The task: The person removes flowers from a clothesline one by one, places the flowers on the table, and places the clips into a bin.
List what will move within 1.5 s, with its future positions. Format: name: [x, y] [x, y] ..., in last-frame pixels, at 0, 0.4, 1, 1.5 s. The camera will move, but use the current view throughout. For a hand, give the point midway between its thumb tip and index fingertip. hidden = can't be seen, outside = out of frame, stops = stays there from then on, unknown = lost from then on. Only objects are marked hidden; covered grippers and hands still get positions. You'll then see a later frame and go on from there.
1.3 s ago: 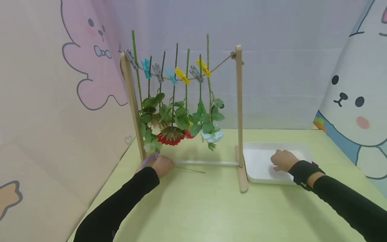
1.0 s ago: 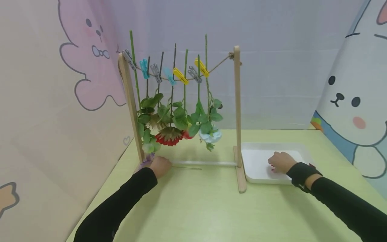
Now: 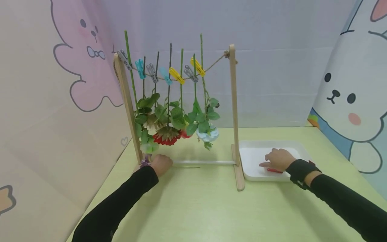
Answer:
left hand: [165, 165] [187, 173] [197, 118] [196, 95]
right hand: [263, 165] [248, 159] [218, 109] [204, 43]

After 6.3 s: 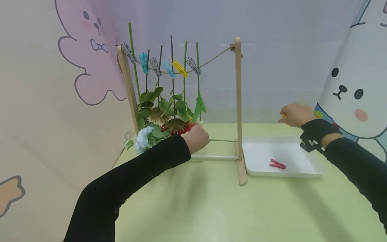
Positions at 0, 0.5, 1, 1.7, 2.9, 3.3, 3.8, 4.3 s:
pale blue flower: [147, 138] [154, 146] [156, 150] stops
yellow clothespin: [284, 116] hidden hidden [297, 165] stops
left hand: [198, 140] [198, 151] [197, 157] [196, 158] [194, 152] [194, 152] [204, 130] [196, 85]
right hand: [280, 119] [291, 153] [293, 159] [291, 163] [291, 157] [286, 151] [275, 75] [224, 19]

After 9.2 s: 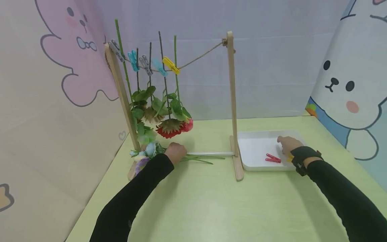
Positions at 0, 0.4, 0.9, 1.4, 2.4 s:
left hand: [179, 154] [179, 155] [179, 154] [181, 159] [177, 101]
right hand: [280, 148] [281, 148] [277, 145] [263, 109] [190, 37]

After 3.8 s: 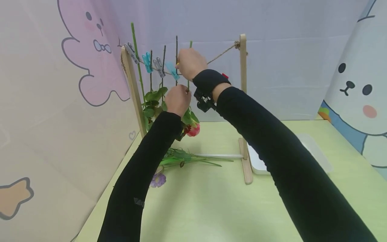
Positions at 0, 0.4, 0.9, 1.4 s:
pink rose: [192, 126] [188, 130] [192, 134] [194, 139]
yellow clothespin: hidden hidden [184, 67] [185, 56]
left hand: [189, 94] [188, 94] [188, 98] [190, 103]
right hand: [176, 68] [176, 63] [179, 57] [180, 46]

